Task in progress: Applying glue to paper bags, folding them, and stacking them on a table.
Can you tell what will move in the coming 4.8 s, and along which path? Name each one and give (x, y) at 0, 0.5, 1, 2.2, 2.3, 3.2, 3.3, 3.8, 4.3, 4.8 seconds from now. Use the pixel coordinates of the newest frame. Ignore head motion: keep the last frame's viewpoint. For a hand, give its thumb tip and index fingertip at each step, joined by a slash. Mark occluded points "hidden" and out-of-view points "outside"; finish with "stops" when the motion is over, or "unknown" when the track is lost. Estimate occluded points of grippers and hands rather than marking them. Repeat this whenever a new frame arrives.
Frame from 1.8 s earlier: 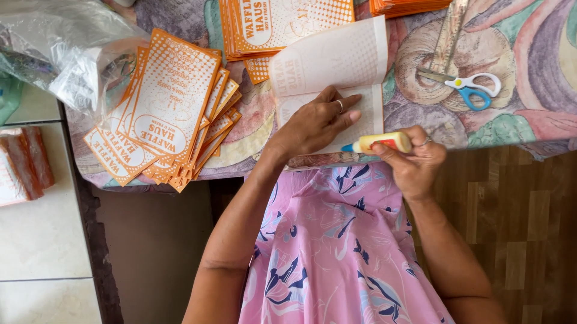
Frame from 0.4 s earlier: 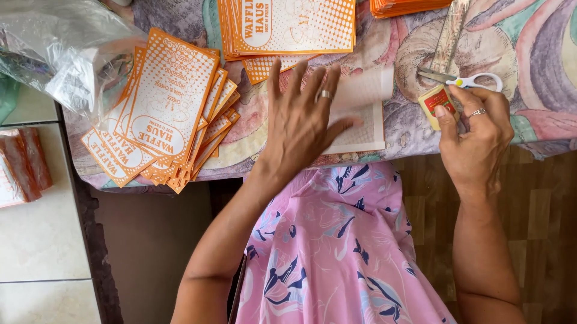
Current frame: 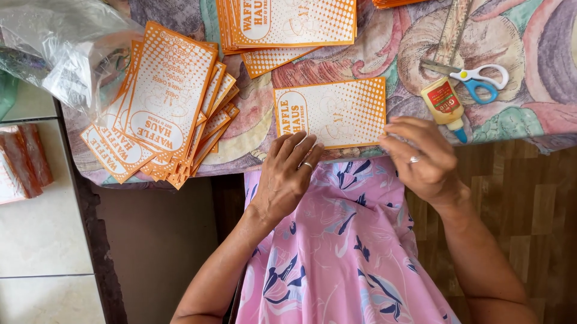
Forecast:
orange and white Waffle Haus paper bag: (330, 113) (330, 114) (330, 114) (329, 114) (330, 115) (330, 116) (331, 115) (331, 117) (332, 129) (310, 18)
left hand: (319, 156)/(321, 148) (305, 152)/(312, 147) (304, 149)/(310, 148) (306, 148)/(310, 149) (306, 148)/(310, 149) (371, 115)/(371, 86) (365, 114)/(368, 97) (285, 117)/(269, 90) (331, 156)/(332, 119) (137, 88)/(129, 108)
right hand: (382, 137)/(376, 140) (375, 139)/(368, 140) (377, 138)/(373, 137) (377, 140)/(376, 143) (377, 141)/(375, 144) (384, 140)/(379, 83) (387, 138)/(380, 83) (375, 147)/(380, 83) (345, 94)/(358, 57) (349, 37)/(348, 39)

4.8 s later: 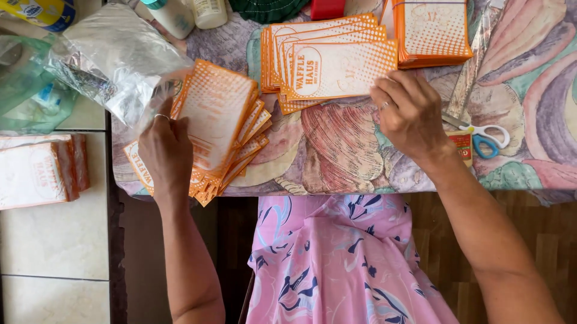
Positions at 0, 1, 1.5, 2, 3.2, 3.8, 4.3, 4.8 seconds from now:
yellow glue bottle with blue tip: (461, 148) (461, 148) (465, 148) (462, 148) (429, 121) (429, 140) (429, 151) (348, 167)
orange and white Waffle Haus paper bag: (215, 117) (357, 139) (347, 128) (345, 128) stops
left hand: (186, 115)/(177, 131) (365, 162)/(366, 151) (358, 164)/(374, 152) (375, 144)/(375, 128) (379, 151)/(370, 102) (378, 150)/(369, 102) (374, 146)/(370, 106) (369, 116)/(363, 137)
right hand: (375, 90)/(373, 92) (395, 164)/(380, 162) (436, 159)/(476, 130) (439, 150)/(454, 138) (416, 119)/(428, 117) (419, 139)/(429, 137) (421, 148)/(435, 147) (337, 164)/(347, 159)

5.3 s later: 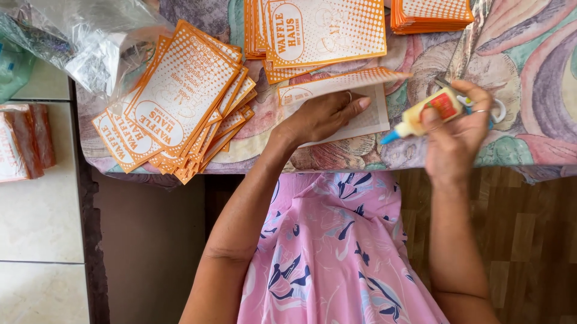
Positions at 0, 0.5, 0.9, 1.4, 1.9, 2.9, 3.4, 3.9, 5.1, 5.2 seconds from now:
yellow glue bottle with blue tip: (429, 113) (447, 116) stops
orange and white Waffle Haus paper bag: (334, 105) (335, 107) (333, 105) (332, 105) (332, 106) (333, 106) (341, 67) (321, 23) stops
orange and white Waffle Haus paper bag: (184, 86) (184, 86) (184, 86) (184, 86) (184, 86) (184, 86) (259, 101) (340, 114) (348, 112) (347, 114)
left hand: (367, 103)/(360, 118) (340, 167)/(347, 164) (307, 147)/(315, 142) (306, 148)/(314, 141) (311, 137)/(317, 136) (356, 140)/(325, 97) (227, 111)/(226, 116) (319, 135)/(312, 131) (348, 146)/(357, 143) (372, 166)/(380, 164)
right hand: (426, 111)/(459, 87) (416, 115)/(422, 117) (383, 127)/(379, 127) (380, 128)/(379, 126) (389, 130)/(373, 68) (379, 75)/(386, 62) (386, 88)/(371, 89) (366, 138)/(364, 133) (376, 136)/(354, 132) (360, 136)/(354, 122)

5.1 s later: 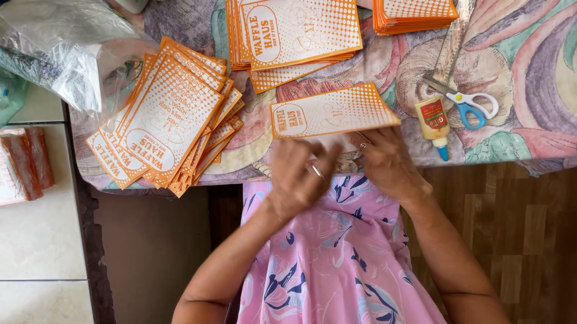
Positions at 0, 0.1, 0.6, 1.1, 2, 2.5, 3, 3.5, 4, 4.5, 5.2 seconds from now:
yellow glue bottle with blue tip: (433, 121) (433, 121) (430, 122) (415, 109) (419, 133) (397, 144) (317, 157) (426, 127) stops
orange and white Waffle Haus paper bag: (334, 117) (333, 119) (329, 118) (326, 115) (326, 114) (324, 113) (321, 103) (323, 114) (325, 122) stops
left hand: (333, 152)/(341, 150) (358, 171)/(367, 168) (338, 135)/(326, 149) (364, 137)/(352, 89) (367, 139)/(350, 92) (360, 127)/(349, 92) (353, 103)/(353, 92) (355, 136)/(355, 118) (302, 163)/(305, 159) (297, 161)/(300, 158) (306, 172)/(303, 161)
right hand: (363, 139)/(342, 136) (348, 141)/(341, 127) (413, 131)/(439, 103) (406, 108)/(423, 106) (411, 129)/(427, 131) (389, 140)/(402, 139) (315, 155)/(328, 153) (427, 119)/(453, 109) (394, 137)/(390, 139) (371, 143)/(367, 143) (371, 141)/(367, 137)

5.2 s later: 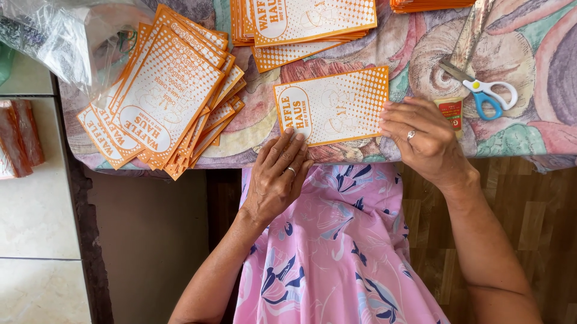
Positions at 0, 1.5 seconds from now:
left hand: (312, 159)/(309, 147) (358, 152)/(325, 99)
right hand: (382, 128)/(378, 124) (382, 138)/(380, 71)

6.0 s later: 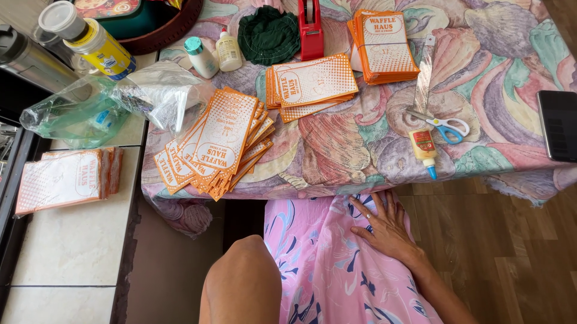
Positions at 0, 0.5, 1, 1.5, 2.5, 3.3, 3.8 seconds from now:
yellow glue bottle with blue tip: (423, 148) (423, 148) (423, 148) (423, 148) (423, 148) (418, 132) (415, 121)
orange and white Waffle Haus paper bag: (315, 80) (314, 79) (328, 131) (333, 149) (332, 147) (334, 151) (332, 138)
right hand: (352, 229)/(351, 201) (333, 114)/(330, 99) (354, 143)/(340, 142) (393, 167)/(374, 144) (395, 157)/(382, 138) (402, 142)/(393, 122) (405, 125)/(417, 117)

